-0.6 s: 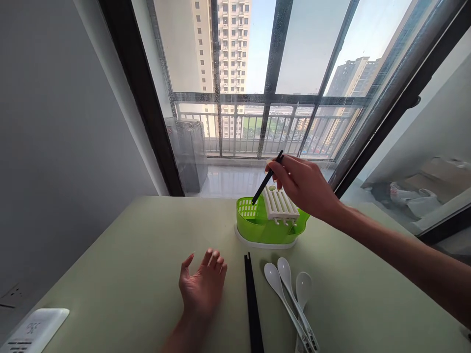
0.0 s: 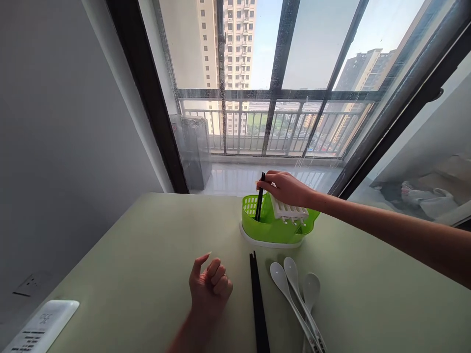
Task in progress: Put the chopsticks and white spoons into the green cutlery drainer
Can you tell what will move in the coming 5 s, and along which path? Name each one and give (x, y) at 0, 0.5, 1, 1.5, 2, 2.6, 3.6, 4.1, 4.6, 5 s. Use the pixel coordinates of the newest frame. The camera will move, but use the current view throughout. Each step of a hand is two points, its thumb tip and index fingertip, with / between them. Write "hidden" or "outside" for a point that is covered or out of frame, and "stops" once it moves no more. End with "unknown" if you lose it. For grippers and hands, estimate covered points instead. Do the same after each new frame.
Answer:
pair of black chopsticks: (259, 303) (259, 303) (259, 303) (259, 303) (259, 303) (259, 303) (270, 315) (272, 316) stops
right hand: (258, 183)/(259, 191) (266, 179)/(261, 171) (249, 245)/(251, 250) (264, 264)/(261, 262) (261, 266)/(260, 268) (259, 266)/(257, 265) (258, 264)/(254, 262) (253, 259)/(250, 256) (253, 261)/(249, 253) (255, 266)/(250, 249)

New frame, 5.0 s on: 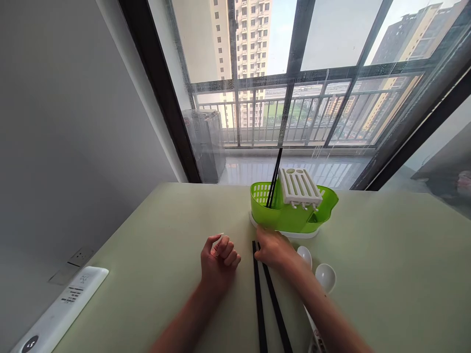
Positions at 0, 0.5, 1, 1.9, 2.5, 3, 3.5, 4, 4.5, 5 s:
pair of black chopsticks: (274, 297) (275, 296) (279, 287) (265, 232) (252, 224) (246, 229) (244, 232) (242, 234) (294, 196) (299, 187)
right hand: (263, 252)/(258, 237) (262, 243)/(257, 232) (266, 236)/(261, 235) (268, 205)/(276, 216) (257, 208)/(265, 214) (251, 217)/(257, 212) (247, 222)/(241, 215) (239, 217)/(252, 235) (313, 177)/(300, 189) (311, 175)/(300, 179)

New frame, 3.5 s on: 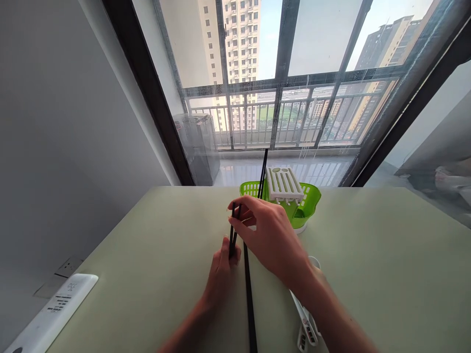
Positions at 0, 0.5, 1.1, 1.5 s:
pair of black chopsticks: (234, 230) (232, 233) (271, 191) (278, 184)
right hand: (235, 220)/(229, 214) (226, 215)/(239, 232) (287, 174)/(279, 185) (289, 173)/(281, 177)

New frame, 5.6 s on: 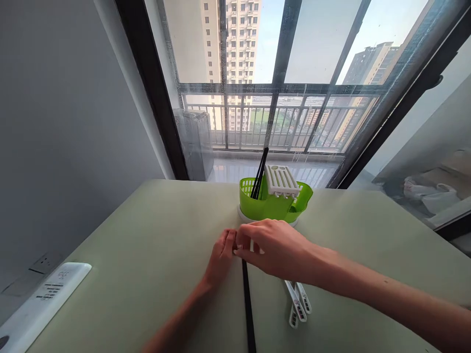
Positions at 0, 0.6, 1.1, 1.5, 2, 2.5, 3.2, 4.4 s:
pair of black chopsticks: (247, 294) (248, 291) (254, 269) (259, 150) (242, 171) (245, 177) stops
right hand: (240, 251)/(242, 254) (245, 262)/(249, 268) (243, 239)/(251, 246) (262, 145)/(269, 162) (246, 167)/(253, 175) (253, 163)/(255, 157) (279, 255)/(272, 243) unknown

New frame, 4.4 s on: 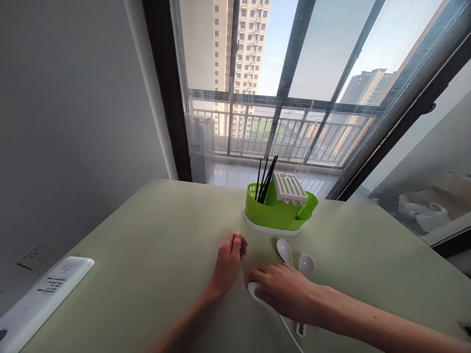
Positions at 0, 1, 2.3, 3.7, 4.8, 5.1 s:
white spoon: hidden (272, 191) (268, 204) stops
white spoon: (288, 261) (288, 261) (288, 261) (261, 190) (255, 192) (256, 196)

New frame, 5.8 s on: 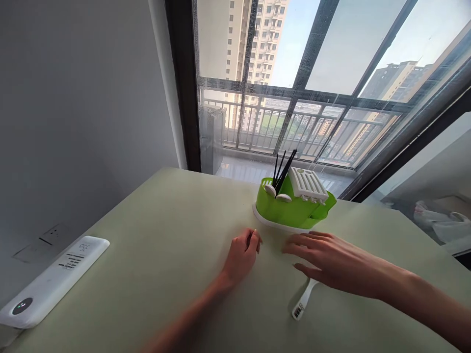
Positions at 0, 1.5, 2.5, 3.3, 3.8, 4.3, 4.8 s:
white spoon: (308, 290) (317, 187) (268, 181) stops
right hand: (297, 265)/(283, 257) (334, 180)/(342, 206) (269, 181)/(278, 191) (271, 173)/(276, 188) (272, 250)/(286, 261) (278, 247)/(294, 256) (276, 251)/(293, 263)

